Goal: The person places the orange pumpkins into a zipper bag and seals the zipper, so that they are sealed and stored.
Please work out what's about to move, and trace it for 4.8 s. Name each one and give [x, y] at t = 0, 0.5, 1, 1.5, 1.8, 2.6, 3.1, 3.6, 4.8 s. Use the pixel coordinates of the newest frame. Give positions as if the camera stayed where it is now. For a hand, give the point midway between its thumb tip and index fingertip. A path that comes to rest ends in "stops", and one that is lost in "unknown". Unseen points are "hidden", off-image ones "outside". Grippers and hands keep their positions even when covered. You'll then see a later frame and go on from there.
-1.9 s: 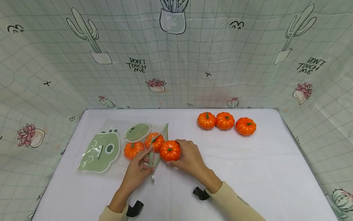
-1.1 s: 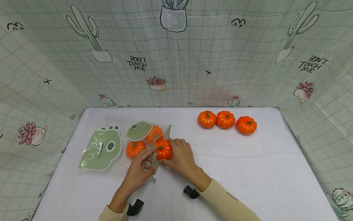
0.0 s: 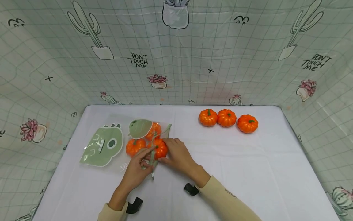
small orange pumpkin: [152, 131] [149, 132] [157, 132] [156, 131] [155, 131] [150, 132] [146, 132] stops
right hand: [162, 149] [160, 149] [166, 150] [164, 149] [164, 149] [162, 149] [162, 149] [187, 138] [216, 123]

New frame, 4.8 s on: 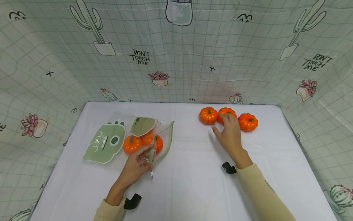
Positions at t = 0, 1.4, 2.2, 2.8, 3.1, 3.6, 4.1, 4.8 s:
small orange pumpkin: [153, 144] [153, 144] [153, 144] [153, 144] [149, 141] [144, 144] [142, 145] [140, 145]
small orange pumpkin: [208, 116] [202, 119] [184, 135] [172, 144] [167, 146] [164, 145] [161, 143] [160, 143]
small orange pumpkin: [132, 145] [132, 145] [132, 145] [132, 145] [132, 145] [129, 146] [126, 148] [124, 148]
small orange pumpkin: [145, 129] hidden hidden hidden hidden hidden [138, 130] [136, 130]
right hand: [217, 121] [205, 120] [189, 137] [175, 144] [171, 147] [166, 146] stops

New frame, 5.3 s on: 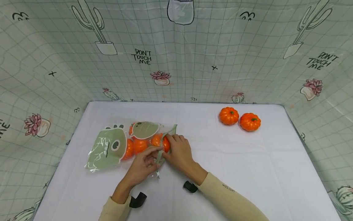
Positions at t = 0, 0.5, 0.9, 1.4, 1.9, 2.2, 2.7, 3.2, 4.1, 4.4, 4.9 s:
clear zipper bag with green dinosaur print: [130, 145] [130, 145] [129, 144] [128, 145] [128, 146] [127, 145] [125, 140] stops
small orange pumpkin: [141, 145] [140, 145] [140, 145] [137, 146] [137, 146] [136, 145] [134, 141] stops
small orange pumpkin: [161, 143] [159, 143] [159, 141] [157, 139] [155, 139] [155, 138] [153, 135] stops
small orange pumpkin: [229, 116] [229, 116] [229, 116] [229, 116] [229, 116] [229, 116] [229, 116] [228, 116] [227, 117] [222, 118] [202, 131]
small orange pumpkin: [125, 149] [125, 148] [125, 148] [123, 148] [123, 149] [122, 147] [121, 142] stops
left hand: [163, 156] [161, 155] [161, 156] [160, 156] [161, 156] [158, 155] [155, 152] stops
right hand: [166, 143] [165, 143] [166, 143] [164, 142] [165, 143] [166, 140] [203, 126] [230, 116] [229, 118] [224, 119] [205, 132]

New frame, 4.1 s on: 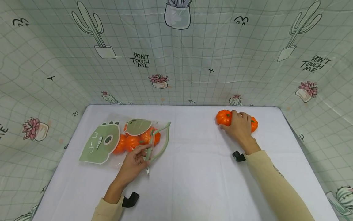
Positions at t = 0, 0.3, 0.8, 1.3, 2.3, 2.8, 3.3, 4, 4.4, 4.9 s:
small orange pumpkin: [224, 118] [220, 120] [201, 133] [181, 143] [159, 149] [158, 149] [154, 151] [150, 150] stops
right hand: [227, 120] [222, 121] [203, 134] [185, 145] [161, 150] [161, 150] [158, 151] [158, 151] [164, 148] [195, 135]

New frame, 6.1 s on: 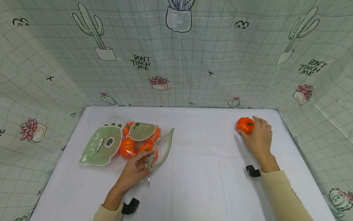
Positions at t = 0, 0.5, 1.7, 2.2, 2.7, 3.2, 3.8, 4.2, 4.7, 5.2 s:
small orange pumpkin: [148, 152] [148, 152] [148, 152] [148, 152] [148, 152] [148, 152] [145, 153] [145, 153] [143, 154] [141, 154]
small orange pumpkin: [246, 126] [246, 126] [231, 128] [205, 138] [181, 147] [170, 147] [165, 144] [165, 145] [161, 143] [159, 143]
right hand: [247, 124] [248, 126] [233, 128] [207, 139] [183, 147] [172, 147] [167, 144] [169, 147] [166, 146] [165, 146]

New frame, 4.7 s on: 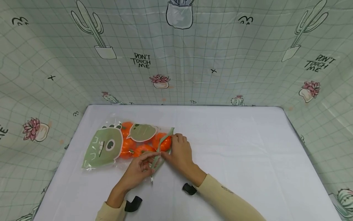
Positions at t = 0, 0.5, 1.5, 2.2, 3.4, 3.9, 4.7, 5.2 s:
left hand: [159, 161] [159, 161] [159, 162] [159, 162] [159, 162] [158, 163] [158, 165] [155, 180]
right hand: [168, 144] [167, 145] [167, 143] [175, 138] [175, 133] stops

